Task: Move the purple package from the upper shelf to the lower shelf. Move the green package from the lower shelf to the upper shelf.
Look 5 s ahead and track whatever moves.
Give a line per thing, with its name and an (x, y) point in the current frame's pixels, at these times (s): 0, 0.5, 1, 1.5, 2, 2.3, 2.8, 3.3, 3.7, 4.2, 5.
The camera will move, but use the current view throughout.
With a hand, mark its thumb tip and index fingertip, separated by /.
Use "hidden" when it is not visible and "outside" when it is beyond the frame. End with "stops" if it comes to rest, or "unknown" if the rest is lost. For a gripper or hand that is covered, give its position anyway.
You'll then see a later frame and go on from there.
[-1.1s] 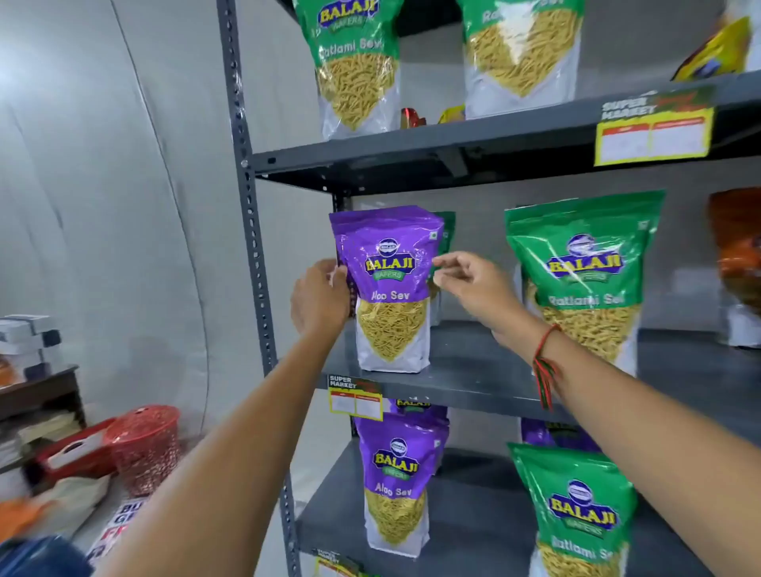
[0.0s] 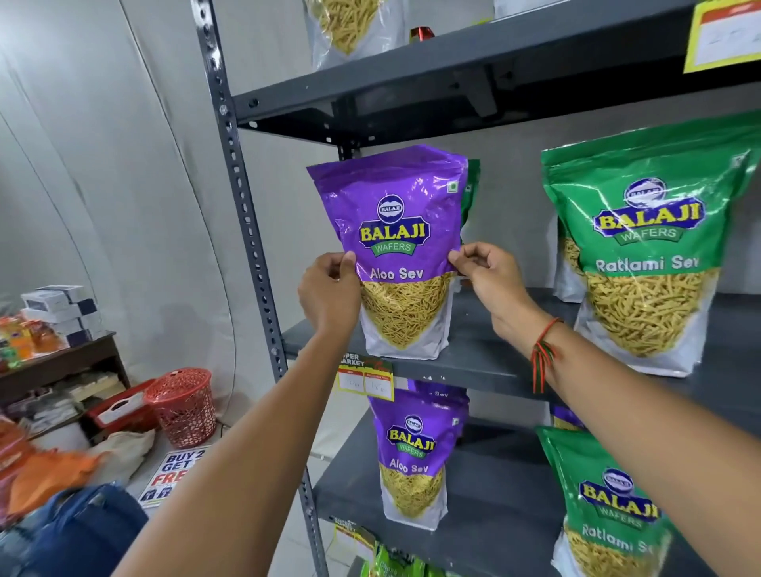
purple Aloo Sev package: (396, 262) (417, 388) (474, 492) (479, 486) stops
green Ratlami Sev package: (615, 519) (615, 519) (615, 519) (615, 519) (615, 519) (615, 519) (617, 522) (645, 559) (570, 457) (432, 251) (419, 259)
left hand: (346, 250)/(351, 259) (356, 375)/(363, 386) (428, 488)/(429, 492) (444, 480)/(442, 484) (524, 522)/(521, 518) (561, 519)/(564, 538) (573, 501)/(572, 523) (587, 527)/(588, 551) (501, 439)/(505, 452) (376, 244)/(384, 266) (419, 331)/(376, 291)
right hand: (450, 255)/(452, 260) (494, 381)/(503, 391) (518, 477)/(517, 481) (521, 482)/(515, 478) (589, 521)/(581, 509) (689, 560)/(686, 551) (674, 532)/(665, 532) outside (666, 475)/(651, 474) (496, 255)/(490, 259) (449, 318)/(471, 285)

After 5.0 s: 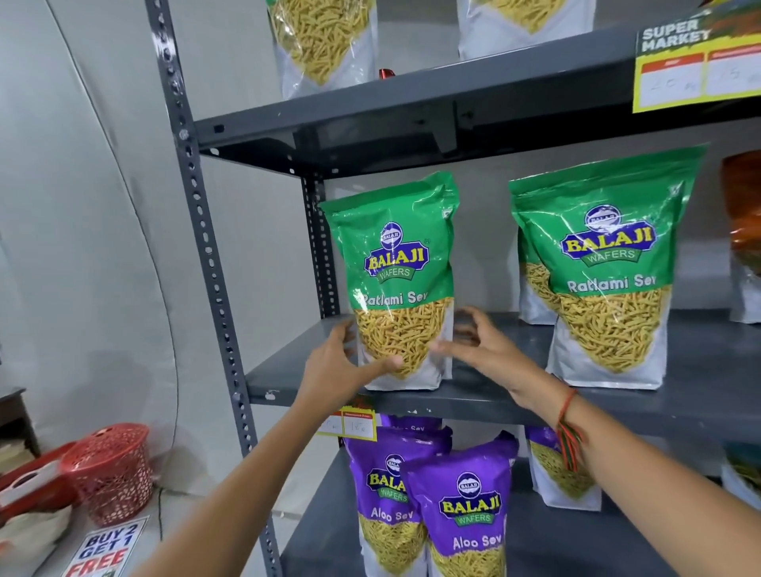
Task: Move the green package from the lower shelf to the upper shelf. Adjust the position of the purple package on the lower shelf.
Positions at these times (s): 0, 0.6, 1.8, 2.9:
purple Aloo Sev package: (470, 523) (470, 523) (470, 523) (561, 529)
green Ratlami Sev package: (397, 287) (371, 285) (362, 285) (362, 285)
left hand: (404, 361)/(352, 322) (372, 368)/(345, 340) outside/(426, 562) outside
right hand: (434, 345)/(450, 311) (387, 364)/(405, 327) (526, 565)/(528, 539) outside/(602, 570)

